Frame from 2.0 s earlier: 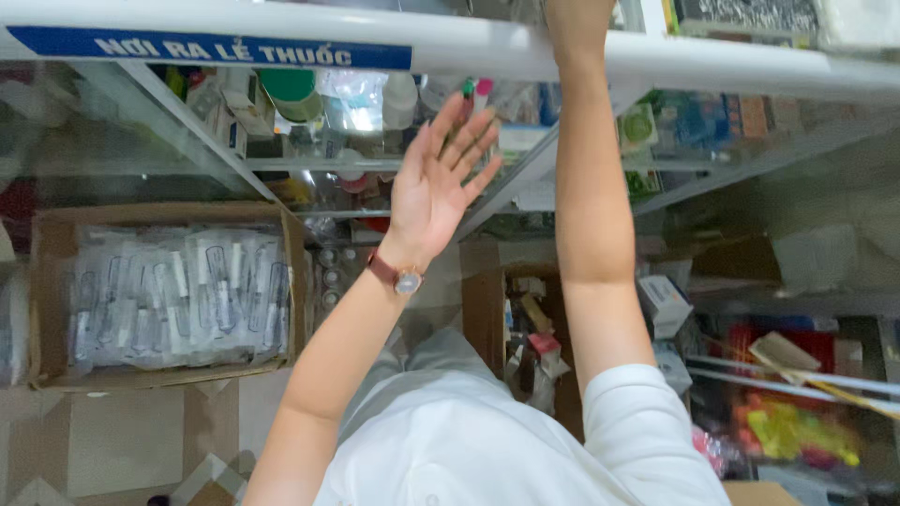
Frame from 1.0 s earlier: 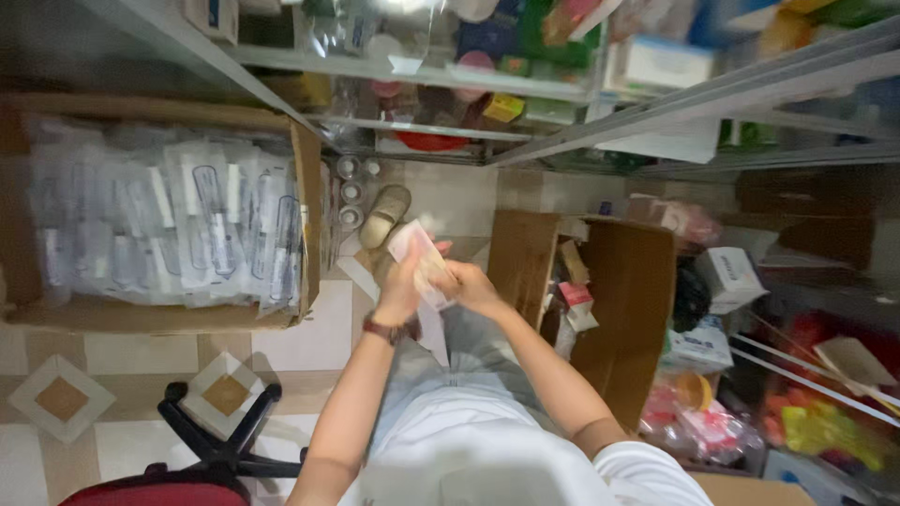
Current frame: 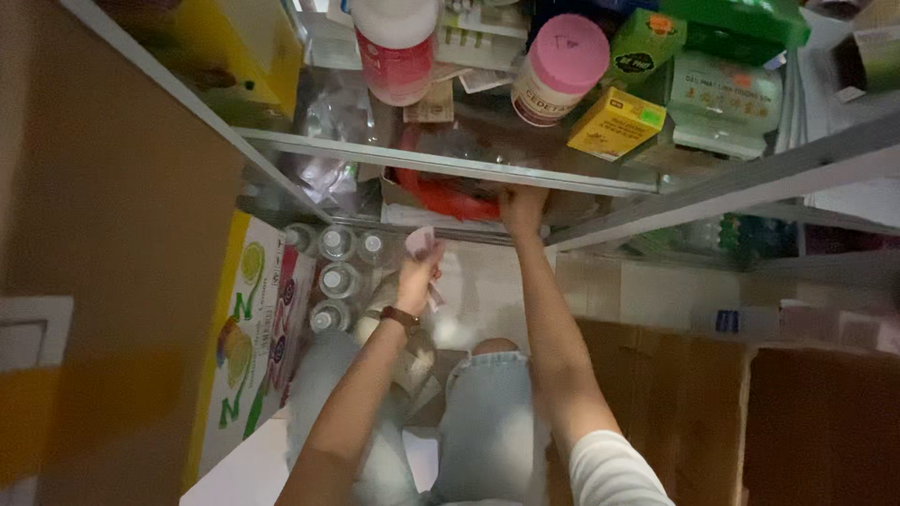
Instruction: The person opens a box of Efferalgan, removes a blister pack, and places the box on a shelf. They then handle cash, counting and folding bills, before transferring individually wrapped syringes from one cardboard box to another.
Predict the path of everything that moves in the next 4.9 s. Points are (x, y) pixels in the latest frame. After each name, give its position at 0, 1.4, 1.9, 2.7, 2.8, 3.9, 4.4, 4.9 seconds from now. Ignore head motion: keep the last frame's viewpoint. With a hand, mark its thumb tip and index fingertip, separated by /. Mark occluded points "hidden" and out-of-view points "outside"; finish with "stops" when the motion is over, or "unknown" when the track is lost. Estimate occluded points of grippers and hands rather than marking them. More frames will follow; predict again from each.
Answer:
pink banknote: (425, 257) (404, 259) (391, 260) (396, 472) outside hidden hidden hidden
blue banknote: hidden hidden (482, 180) (480, 471) outside hidden hidden hidden
left hand: (440, 249)/(439, 244) (417, 252)/(416, 244) (409, 255)/(407, 250) (462, 478)/(456, 426) outside/(489, 498) unknown
right hand: (499, 185)/(513, 165) (461, 166)/(480, 157) (490, 186)/(492, 182) (553, 482)/(557, 440) (562, 502)/(556, 467) unknown

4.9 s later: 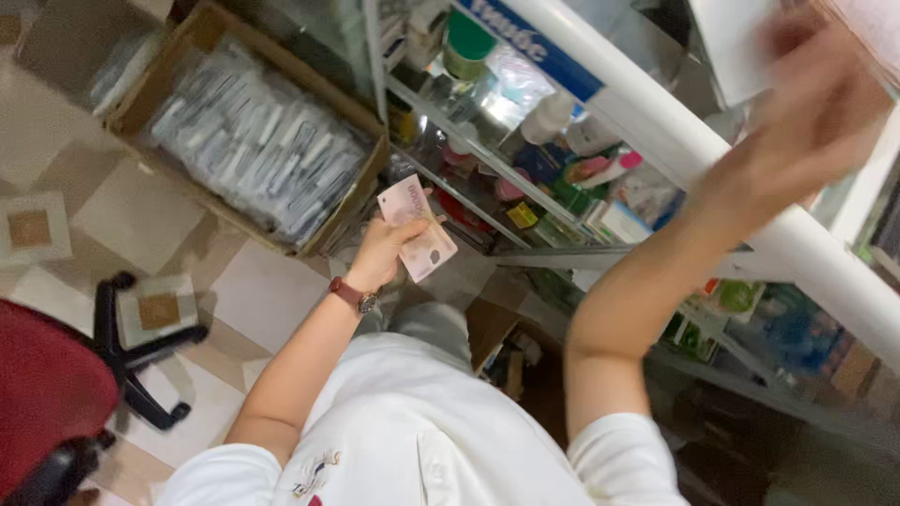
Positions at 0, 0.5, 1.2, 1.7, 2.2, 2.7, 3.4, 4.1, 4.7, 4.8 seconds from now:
pink banknote: (416, 228) (333, 265) (273, 268) (248, 271) (218, 262) (251, 283) (264, 272) (293, 278) (272, 278) (265, 273)
folded wad of banknotes: hidden hidden hidden hidden hidden hidden hidden (394, 275) (307, 252) (299, 244)
left hand: (421, 225)/(425, 200) (326, 247)/(349, 225) (263, 238)/(292, 226) (234, 240)/(261, 227) (199, 236)/(224, 221) (241, 253)/(264, 247) (256, 245)/(280, 237) (287, 248)/(319, 247) (266, 246)/(299, 227) (259, 245)/(295, 223)

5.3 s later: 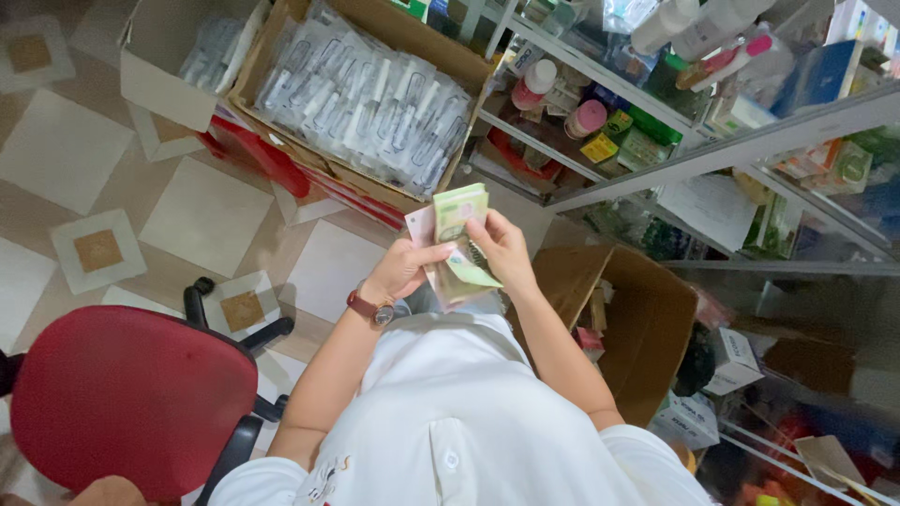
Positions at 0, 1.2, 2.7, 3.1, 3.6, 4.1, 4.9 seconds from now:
folded wad of banknotes: (464, 239) (437, 230) (403, 224) (443, 245) (372, 187) hidden hidden
left hand: (450, 246)/(460, 212) (450, 222)/(405, 172) (314, 213)/(312, 188) (215, 149)/(216, 130) (326, 177)/(330, 176) (301, 126)/(316, 128) (199, 56)/(218, 56)
right hand: (471, 222)/(465, 210) (454, 233)/(446, 221) (419, 238)/(401, 218) (449, 251)/(436, 245) (381, 192)/(363, 185) (355, 194)/(365, 193) (246, 185)/(252, 182)

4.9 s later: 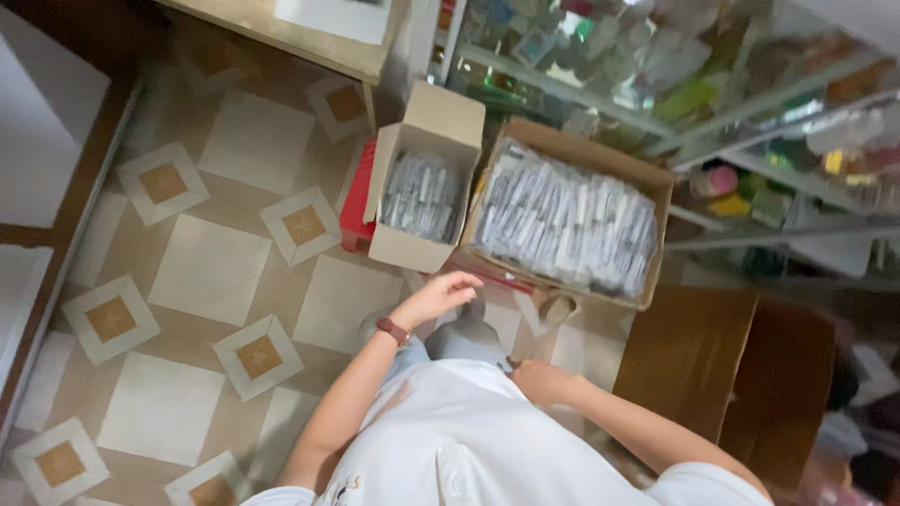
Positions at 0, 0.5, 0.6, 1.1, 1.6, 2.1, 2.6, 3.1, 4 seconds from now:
left hand: (472, 295)/(481, 287) (451, 265)/(453, 250) (452, 264)/(453, 246) (461, 254)/(455, 235) (458, 241)/(456, 223) (458, 243)/(458, 224) (460, 244)/(461, 227) (459, 252)/(463, 231) (455, 250)/(460, 224)
right hand: (514, 398)/(510, 388) (510, 314)/(504, 300) (503, 279)/(505, 253) (477, 260)/(482, 242) (472, 244)/(480, 228) (473, 239)/(481, 235) (477, 241)/(485, 238) (482, 250)/(487, 244) (478, 251)/(484, 241)

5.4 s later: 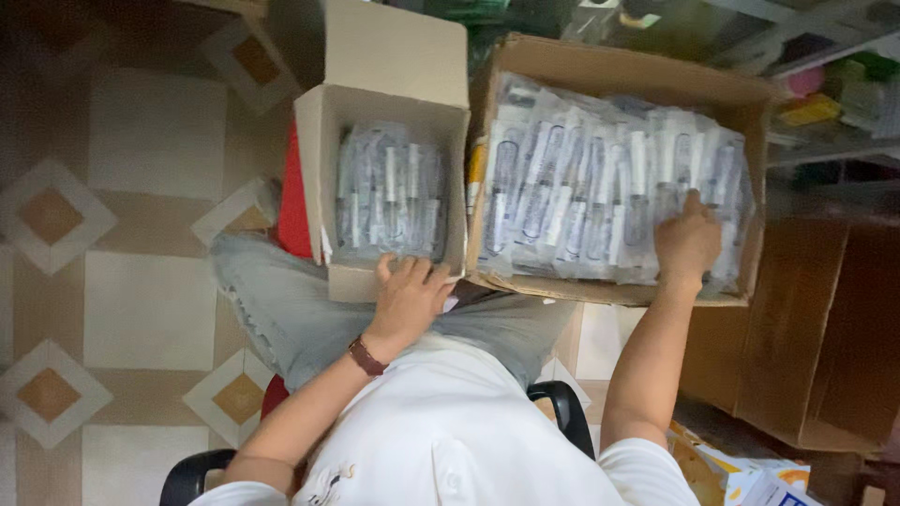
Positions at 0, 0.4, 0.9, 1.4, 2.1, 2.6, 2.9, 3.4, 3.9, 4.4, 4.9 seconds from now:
wrapped syringe: (707, 190) (695, 186) (748, 154) (445, 188) (423, 183) (386, 185) (395, 183) (388, 182) hidden hidden hidden
left hand: (448, 288)/(446, 268) (378, 246)/(375, 222) (337, 232)/(336, 209) (367, 210)/(343, 163) (416, 210)/(409, 181) (394, 231)/(396, 220) (388, 223)/(398, 195) (385, 207)/(384, 181) (513, 272)/(519, 236) (518, 274)/(521, 254) (525, 285)/(523, 267)
right hand: (677, 224)/(689, 196) (669, 213)/(695, 189) (701, 212)/(724, 180) (460, 226)/(458, 193) (438, 221)/(435, 209) (509, 243)/(504, 231) (509, 250)/(503, 238) (545, 249)/(540, 239) (633, 239)/(637, 228) (634, 213)/(680, 199) (664, 230)/(689, 207)

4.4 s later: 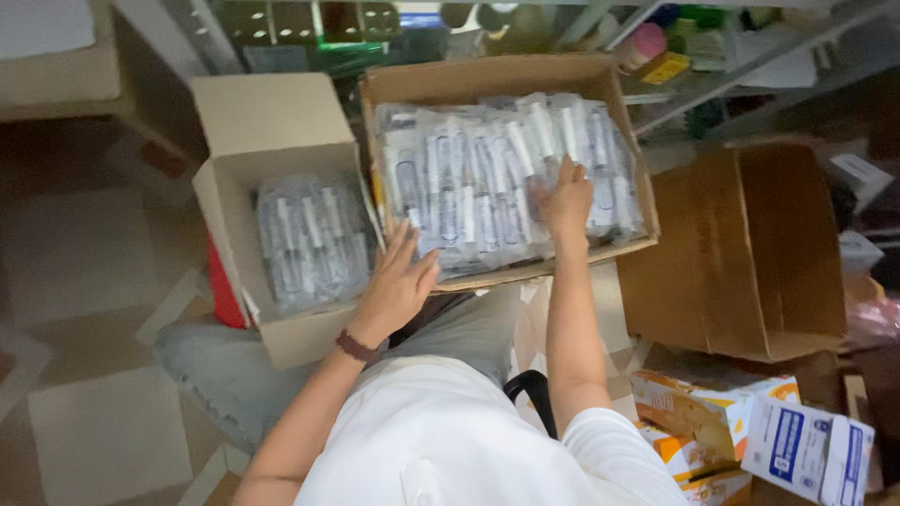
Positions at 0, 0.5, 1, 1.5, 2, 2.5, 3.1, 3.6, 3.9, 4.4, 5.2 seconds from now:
wrapped syringe: (546, 143) (546, 143) (547, 152) (570, 147) (295, 233) (318, 231) (347, 225) (356, 225) (350, 223) (354, 226) hidden
left hand: (435, 272)/(435, 254) (448, 280)/(443, 265) (391, 255)/(398, 244) (311, 219)/(323, 210) (335, 241)/(333, 222) (342, 235)/(323, 209) (352, 217)/(352, 211) (351, 199)/(350, 198) (348, 206)/(347, 204) (358, 226)/(359, 204) (321, 243)/(314, 210)
right hand: (535, 186)/(567, 159) (567, 191)/(579, 163) (560, 184)/(572, 187) (594, 171)/(599, 174) (372, 261)/(373, 248) (406, 242)/(402, 237) (406, 238)/(402, 234) (407, 236)/(401, 231) (406, 235)/(401, 229) (404, 234)/(400, 229) (483, 211)/(502, 186)

